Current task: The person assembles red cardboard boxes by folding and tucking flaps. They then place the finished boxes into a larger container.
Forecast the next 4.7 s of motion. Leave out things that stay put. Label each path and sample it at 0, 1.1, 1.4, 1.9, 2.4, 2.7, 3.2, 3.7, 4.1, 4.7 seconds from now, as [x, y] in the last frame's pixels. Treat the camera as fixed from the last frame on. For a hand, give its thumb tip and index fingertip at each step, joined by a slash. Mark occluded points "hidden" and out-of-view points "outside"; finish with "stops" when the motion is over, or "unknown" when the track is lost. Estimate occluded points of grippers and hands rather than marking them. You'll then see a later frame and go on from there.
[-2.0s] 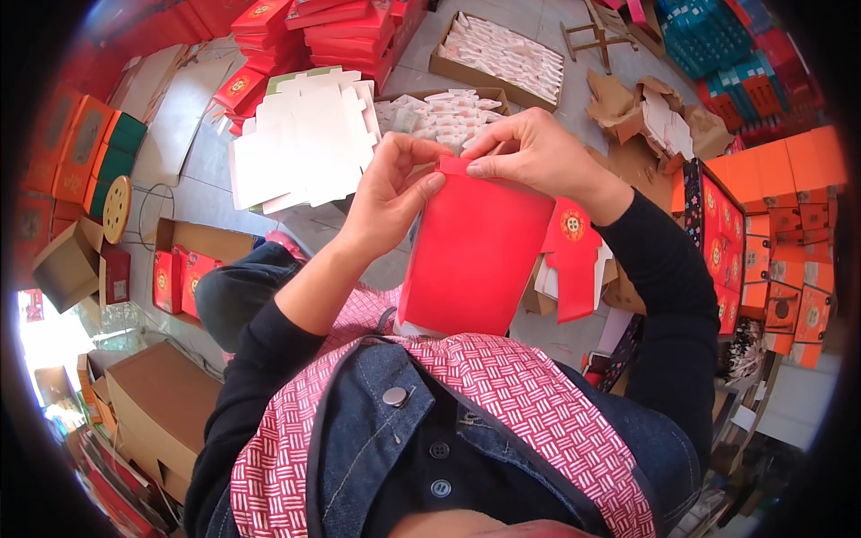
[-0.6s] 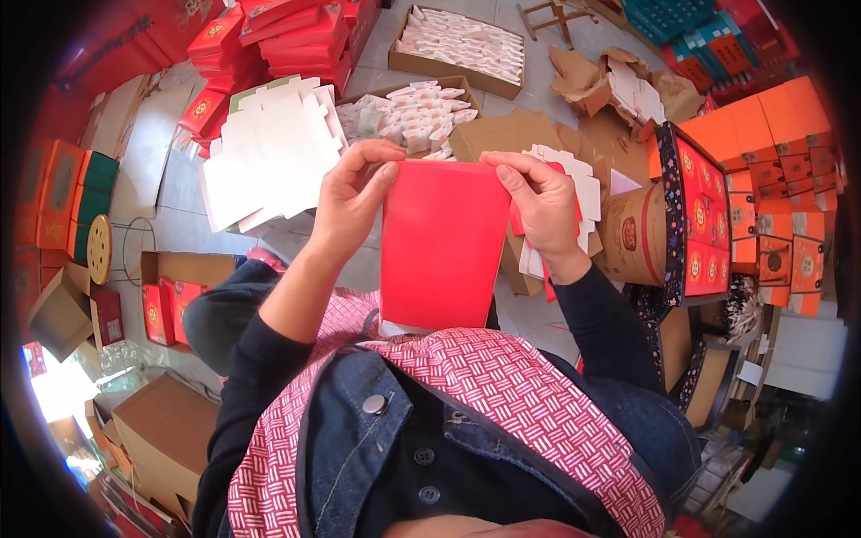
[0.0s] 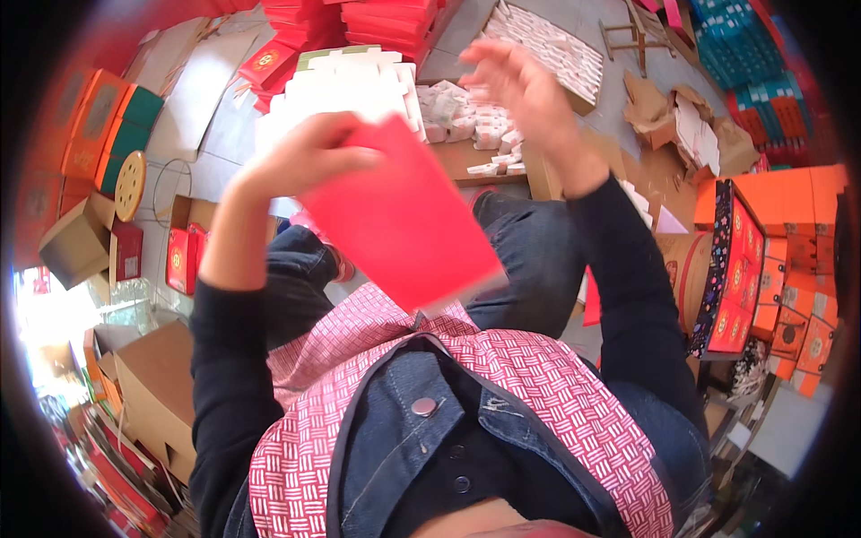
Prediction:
red cardboard gift box: [401, 218] [293, 95] [305, 38] [389, 287] [408, 322] [394, 296] [374, 296] [370, 301] [369, 305] [378, 308]
small white packets: hidden [462, 22] outside hidden hidden hidden hidden hidden hidden hidden
left hand: [377, 159]/[368, 148] [224, 118]/[243, 115] [229, 95]/[259, 75] [288, 362]/[295, 295] [330, 272]/[343, 238] [321, 249]/[339, 233] [324, 257]/[333, 234] [323, 272]/[302, 226] [321, 267]/[321, 247] [321, 268]/[322, 251]
right hand: [481, 70]/[468, 64] [464, 24]/[468, 20] outside [444, 268]/[498, 171] [447, 260]/[427, 223] [440, 217]/[425, 206] [334, 223]/[338, 221] [343, 249]/[344, 238] [341, 240]/[341, 232] [393, 242]/[382, 221]

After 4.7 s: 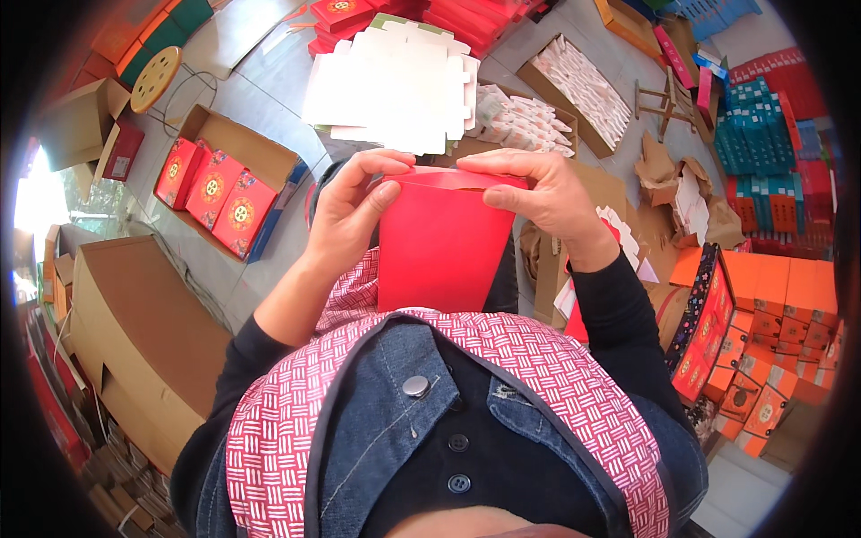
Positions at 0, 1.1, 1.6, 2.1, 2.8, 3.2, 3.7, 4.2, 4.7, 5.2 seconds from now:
red cardboard gift box: [443, 242] [433, 240] [446, 232] [444, 239] [435, 253] [441, 245] [436, 254] [434, 243] [243, 170] [222, 232]
left hand: [396, 186]/[404, 170] [383, 184]/[389, 170] [445, 198]/[446, 171] [436, 180]/[433, 168] [470, 175]/[466, 163] [423, 158]/[418, 136] [400, 178]/[407, 169] [392, 130]/[403, 127] [267, 205]/[275, 183] [255, 221]/[263, 222]
right hand: [481, 182]/[470, 163] [501, 173]/[492, 161] [486, 164]/[486, 162] [464, 154]/[466, 158] [486, 163]/[478, 162] [483, 175]/[477, 170] [472, 184]/[467, 179] [474, 175]/[465, 153] [331, 191]/[331, 160] [332, 183]/[331, 163]

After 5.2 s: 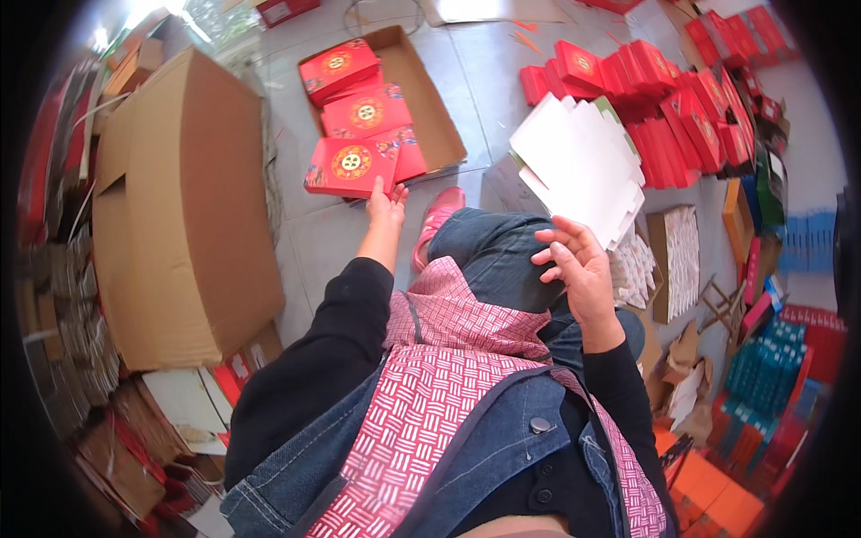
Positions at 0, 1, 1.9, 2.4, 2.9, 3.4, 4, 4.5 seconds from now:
red cardboard gift box: [352, 165] [386, 166] stops
red cardboard gift box with white inside: [579, 164] [587, 164] [698, 167] [722, 351] [662, 432] [662, 420] [664, 408] [665, 407]
left hand: [377, 175]/[380, 180] [520, 136]/[516, 125] [589, 135]/[562, 83] [690, 313]/[705, 317] [619, 387]/[636, 363] [608, 373]/[620, 349] [608, 370]/[619, 332] [618, 352]/[619, 349]
right hand: [556, 244]/[553, 219] [610, 233]/[611, 233] [736, 227]/[741, 217] [729, 306]/[731, 288] [662, 400]/[651, 395] [642, 380]/[636, 352] [638, 367]/[644, 335] [637, 369]/[640, 338]

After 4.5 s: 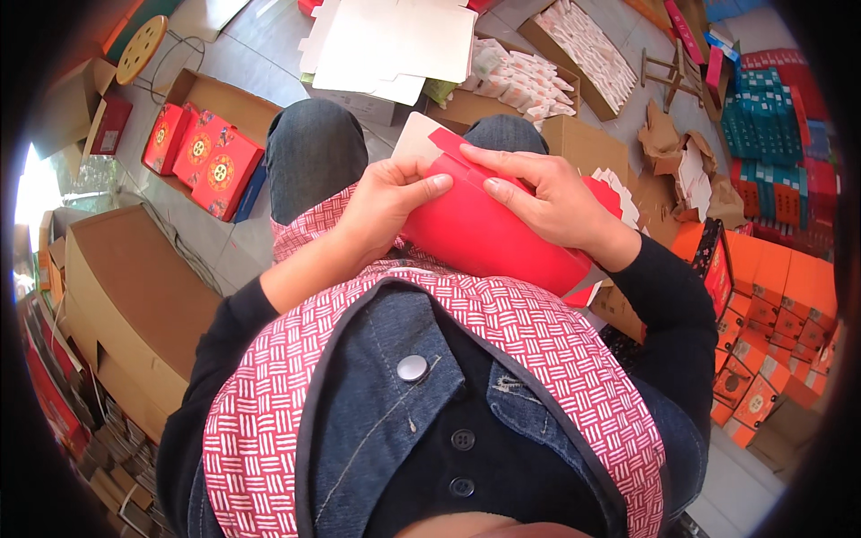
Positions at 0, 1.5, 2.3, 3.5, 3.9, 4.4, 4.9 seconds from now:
red cardboard gift box: [225, 174] [225, 174] [225, 174] [225, 174] [225, 174] [225, 174] [234, 200]
red cardboard gift box with white inside: [495, 222] [509, 100] [498, 95] [547, 109] [631, 155] [663, 89] [620, 53]
shallow cardboard tray of red boxes: [213, 143] [213, 143] [213, 143] [213, 143] [213, 143] [217, 142] [229, 158]
left hand: [449, 182]/[456, 178] [526, 180]/[517, 193] [502, 139]/[501, 154] [574, 185]/[571, 214] [359, 75]/[371, 77] [277, 137]/[292, 150] [291, 184]/[286, 189]
right hand: [495, 187]/[469, 150] [529, 150]/[550, 107] [547, 128]/[538, 110] [583, 174]/[588, 145] [647, 208]/[642, 187] [679, 165]/[665, 151] [631, 112]/[631, 100]

